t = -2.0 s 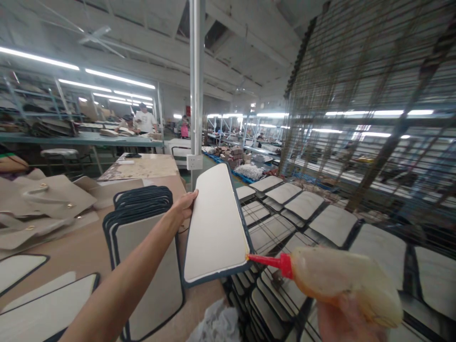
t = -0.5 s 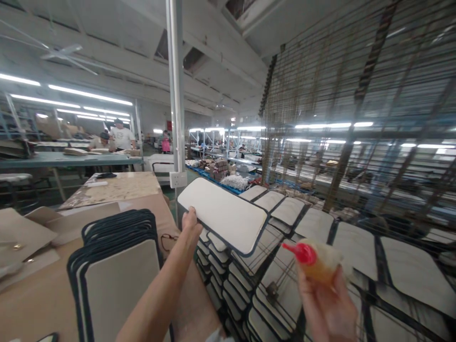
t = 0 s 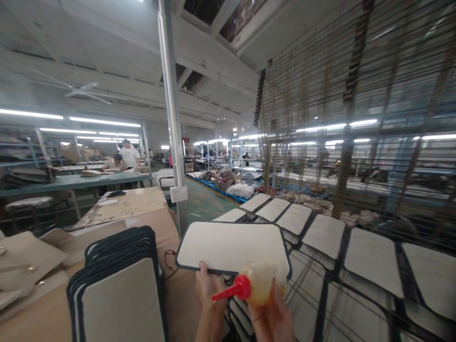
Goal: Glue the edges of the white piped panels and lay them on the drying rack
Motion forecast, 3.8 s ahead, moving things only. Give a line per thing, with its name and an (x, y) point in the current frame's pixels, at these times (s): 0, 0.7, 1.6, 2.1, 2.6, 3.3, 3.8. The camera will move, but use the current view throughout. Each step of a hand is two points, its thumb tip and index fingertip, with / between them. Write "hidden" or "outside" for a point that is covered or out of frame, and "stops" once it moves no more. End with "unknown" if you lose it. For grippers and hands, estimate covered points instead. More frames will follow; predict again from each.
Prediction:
glue squeeze bottle with red nozzle: (261, 282) (245, 288) (263, 234) (263, 232) (259, 231) (268, 242) (266, 250)
white panel with dark piping: (232, 249) (200, 271) (151, 341) outside outside (149, 335) (151, 336)
left hand: (206, 255)/(213, 247) (197, 242)/(197, 221) (134, 311)/(150, 291) (114, 329)/(129, 309) (102, 327)/(112, 314) (126, 307)/(135, 294) (137, 297)/(145, 280)
right hand: (276, 278)/(269, 267) (258, 276)/(244, 268) (268, 228)/(269, 220) (268, 229)/(268, 216) (262, 232)/(263, 212) (269, 243)/(278, 224) (266, 253)/(277, 231)

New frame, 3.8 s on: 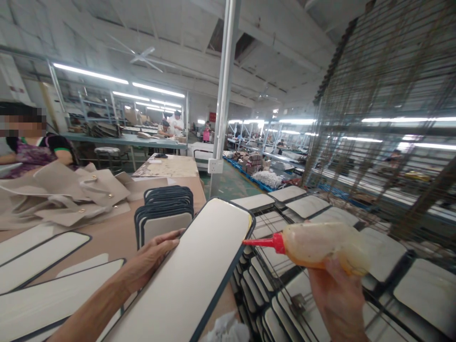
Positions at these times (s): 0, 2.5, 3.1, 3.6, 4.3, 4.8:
glue squeeze bottle with red nozzle: (321, 247) (335, 293) (336, 207) (294, 222) (245, 243) (272, 212)
white panel with dark piping: (191, 274) (212, 249) (190, 260) (168, 280) (190, 269) (199, 258)
left hand: (184, 242)/(187, 230) (205, 209)/(204, 206) (186, 222)/(191, 211) (158, 240)/(164, 224) (177, 233)/(191, 221) (184, 235)/(189, 213)
right hand: (324, 250)/(338, 231) (333, 309)/(333, 274) (355, 202)/(347, 193) (296, 219)/(300, 203) (245, 244)/(260, 224) (272, 219)/(281, 209)

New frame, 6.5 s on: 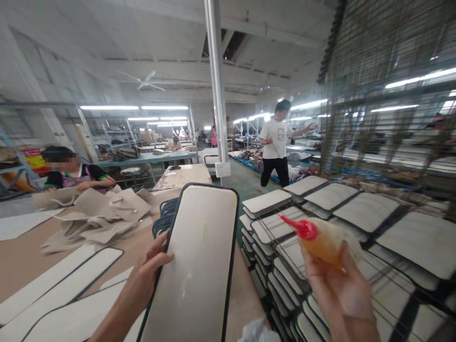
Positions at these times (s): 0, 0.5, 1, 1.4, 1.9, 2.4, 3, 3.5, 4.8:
glue squeeze bottle with red nozzle: (326, 242) (303, 227) (313, 213) (304, 216) (306, 218) (326, 233) (375, 254) (412, 233) (387, 213)
white panel with dark piping: (196, 266) (196, 275) (186, 318) (186, 329) (186, 311) (207, 281) (244, 255) (261, 252) (260, 253)
left hand: (174, 250)/(176, 228) (169, 273)/(174, 252) (157, 296)/(168, 274) (154, 296)/(169, 276) (157, 286)/(171, 264) (177, 275)/(192, 253) (221, 248)/(226, 231) (233, 246)/(238, 228) (232, 248)/(235, 228)
right hand: (339, 240)/(326, 234) (317, 221)/(309, 216) (324, 217)/(321, 198) (311, 221)/(304, 192) (313, 221)/(310, 192) (333, 234)/(334, 220) (399, 258)/(408, 247) (429, 235)/(446, 225) (402, 212)/(409, 203)

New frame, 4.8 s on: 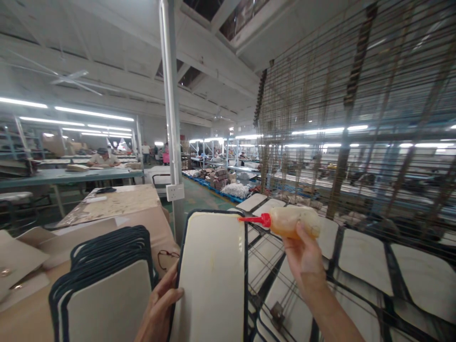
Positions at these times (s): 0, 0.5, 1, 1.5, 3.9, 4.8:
glue squeeze bottle with red nozzle: (292, 222) (266, 268) (284, 232) hidden hidden hidden
white panel with dark piping: (212, 280) (204, 278) (219, 289) (241, 304) hidden outside
left hand: (182, 285)/(186, 259) (181, 272)/(182, 247) (191, 276)/(191, 249) (217, 273)/(213, 248) unknown
right hand: (298, 221)/(301, 213) (274, 268)/(275, 256) (287, 235)/(291, 224) unknown

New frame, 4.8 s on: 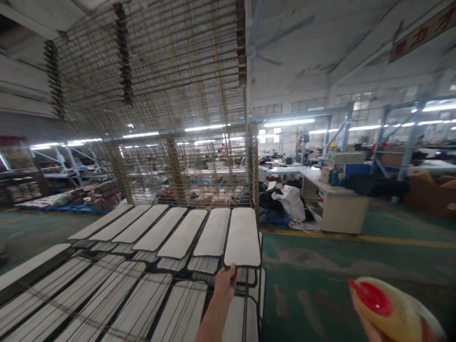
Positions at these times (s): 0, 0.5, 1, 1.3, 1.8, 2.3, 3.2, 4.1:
glue squeeze bottle with red nozzle: (340, 301) (336, 261) (306, 234) (299, 226) (93, 285) hidden hidden hidden
left hand: (236, 266)/(232, 263) (236, 264)/(232, 266) (230, 265)/(231, 267) (235, 270)/(227, 271) outside unknown

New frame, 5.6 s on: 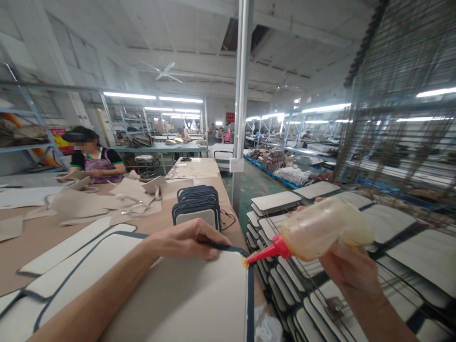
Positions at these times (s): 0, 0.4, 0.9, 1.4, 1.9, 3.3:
glue squeeze bottle with red nozzle: (321, 231) (317, 235) (316, 243) (316, 249) (322, 245) (300, 240)
white panel with dark piping: (182, 299) (180, 298) (173, 298) (176, 291) (193, 271) (204, 268)
left hand: (223, 260)/(240, 258) (219, 250)/(235, 249) (217, 243)/(229, 240) (210, 235)/(221, 231) (209, 220)/(214, 212) (209, 212)/(204, 215)
right hand: (330, 233)/(324, 203) (326, 237)/(321, 206) (322, 244)/(310, 214) (323, 249)/(313, 219) (321, 245)/(330, 222) (301, 243)/(308, 220)

